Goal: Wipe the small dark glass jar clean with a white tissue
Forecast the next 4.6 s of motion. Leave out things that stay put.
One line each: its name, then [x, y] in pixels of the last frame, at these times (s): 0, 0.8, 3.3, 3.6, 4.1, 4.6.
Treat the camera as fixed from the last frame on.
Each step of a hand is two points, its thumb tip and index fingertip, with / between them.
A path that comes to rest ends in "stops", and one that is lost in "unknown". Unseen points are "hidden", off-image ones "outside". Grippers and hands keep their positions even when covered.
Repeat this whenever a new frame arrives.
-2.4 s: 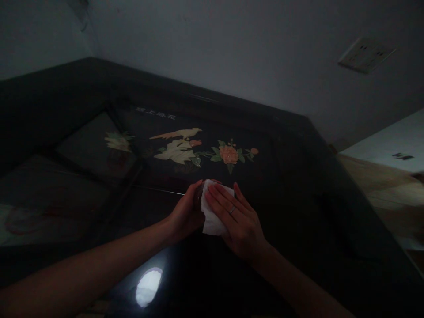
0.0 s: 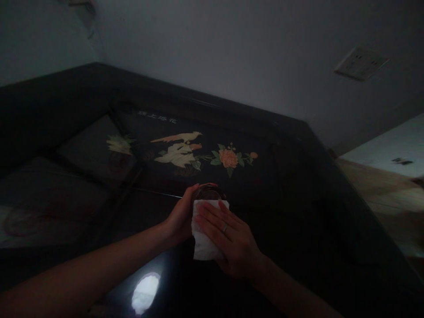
small dark glass jar: [210, 198] [204, 207] hidden [203, 202] [205, 189] [213, 194]
white tissue: [208, 231] [223, 213] [209, 214] [212, 206] [203, 231] [257, 192]
left hand: [202, 187]/[216, 189] [201, 190]/[212, 191] [207, 189]/[218, 191] [205, 186]/[218, 190] [194, 178]/[211, 180] [207, 186]/[216, 183]
right hand: [209, 253]/[195, 218] [218, 234]/[211, 201] [206, 230]/[196, 202] [207, 224]/[207, 192] [210, 240]/[192, 218] [268, 183]/[256, 181]

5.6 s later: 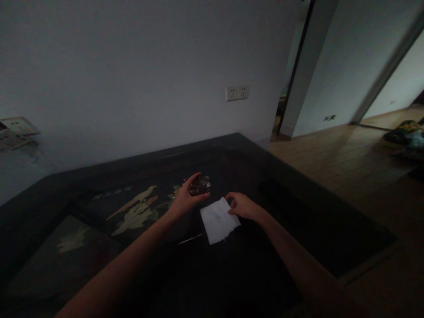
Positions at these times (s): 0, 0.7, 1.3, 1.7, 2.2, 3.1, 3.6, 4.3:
small dark glass jar: [199, 185] [216, 185] [216, 187] stops
white tissue: [219, 220] [223, 219] [224, 219] [224, 219] [228, 217] [222, 220] stops
left hand: [209, 196]/[203, 174] [223, 194]/[212, 174] [223, 197]/[213, 176] [222, 198]/[213, 176] [225, 233]/[226, 211] [219, 232]/[218, 209] [212, 230]/[214, 211] [155, 229]/[163, 228]
right hand: [231, 214]/[225, 203] [235, 212]/[229, 203] [235, 213]/[229, 203] [236, 213]/[229, 203] [236, 212]/[230, 201] [232, 227]/[226, 205] [232, 223]/[228, 206] [154, 232]/[157, 240]

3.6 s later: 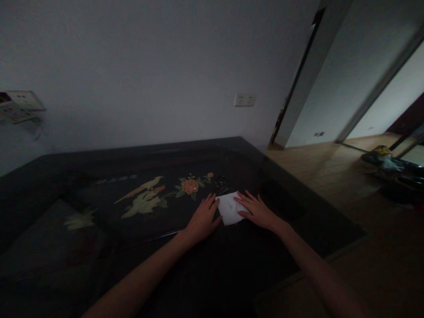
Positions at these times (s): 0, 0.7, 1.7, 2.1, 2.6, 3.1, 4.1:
left hand: [220, 218]/[222, 201] [175, 210]/[180, 211] [186, 218]/[194, 220] stops
right hand: [239, 213]/[234, 199] [175, 212]/[177, 219] [179, 222]/[179, 236] stops

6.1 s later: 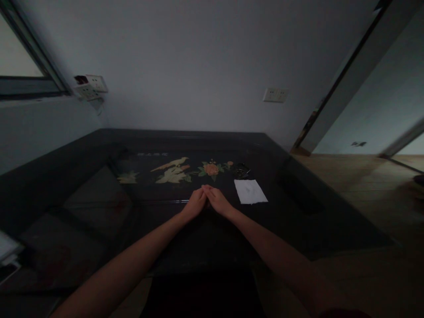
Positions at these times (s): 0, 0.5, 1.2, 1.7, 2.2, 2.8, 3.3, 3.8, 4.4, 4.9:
left hand: [208, 189]/[214, 195] [209, 188]/[214, 195] [208, 189]/[214, 195] [209, 189]/[214, 195] [209, 188]/[214, 195] [208, 189]/[215, 194] [209, 188]/[213, 196] [208, 189]/[215, 194] [208, 186]/[213, 185] [212, 190]/[216, 192]
right hand: [202, 186]/[201, 197] [202, 187]/[200, 198] [202, 186]/[199, 197] [202, 186]/[199, 197] [202, 186]/[202, 198] [202, 186]/[200, 198] [202, 186]/[202, 199] [202, 186]/[200, 197] [220, 167]/[218, 178] [246, 168]/[249, 164]

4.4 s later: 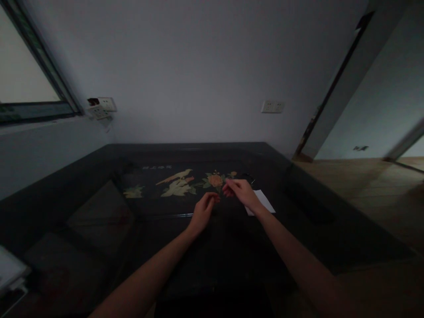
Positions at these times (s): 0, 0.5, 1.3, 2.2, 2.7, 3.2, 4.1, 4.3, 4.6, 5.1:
small dark glass jar: [248, 181] [248, 180] [233, 187] [209, 195] [179, 186] stops
white tissue: [262, 202] [262, 202] [262, 202] [262, 202] [254, 203] [254, 203] [216, 217] [210, 222] [186, 218] [182, 216]
left hand: [214, 198]/[219, 197] [218, 202]/[223, 204] [218, 202]/[222, 202] [212, 204]/[206, 184] [185, 191]/[175, 179] [182, 193]/[176, 179] [212, 201]/[216, 196] [206, 203]/[211, 203] [188, 200]/[190, 201] [187, 203]/[186, 204]
right hand: [226, 179]/[223, 190] [251, 178]/[252, 174] [233, 186]/[234, 179] [221, 194]/[217, 191] [254, 195]/[254, 188] [257, 198]/[253, 190] [218, 204]/[217, 197] [215, 208]/[214, 199] [225, 195]/[224, 193] [241, 186]/[239, 185]

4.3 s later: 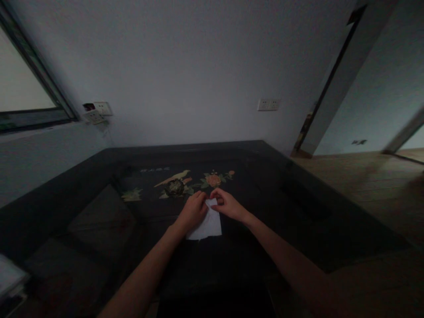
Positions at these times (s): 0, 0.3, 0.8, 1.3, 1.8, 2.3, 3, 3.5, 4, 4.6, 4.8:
white tissue: [206, 222] [183, 219] [179, 217] [173, 212] [172, 213] [169, 213] stops
left hand: [204, 203]/[208, 203] [186, 201]/[188, 202] [185, 204]/[184, 205] [182, 202]/[180, 205] [182, 203]/[180, 206] [220, 216]/[216, 220] [223, 224]/[224, 225] stops
right hand: [212, 208]/[211, 199] [222, 195]/[221, 192] [238, 185]/[236, 184] [229, 191]/[227, 191] [223, 198]/[219, 198] [217, 196]/[218, 204] [211, 206]/[216, 213] stops

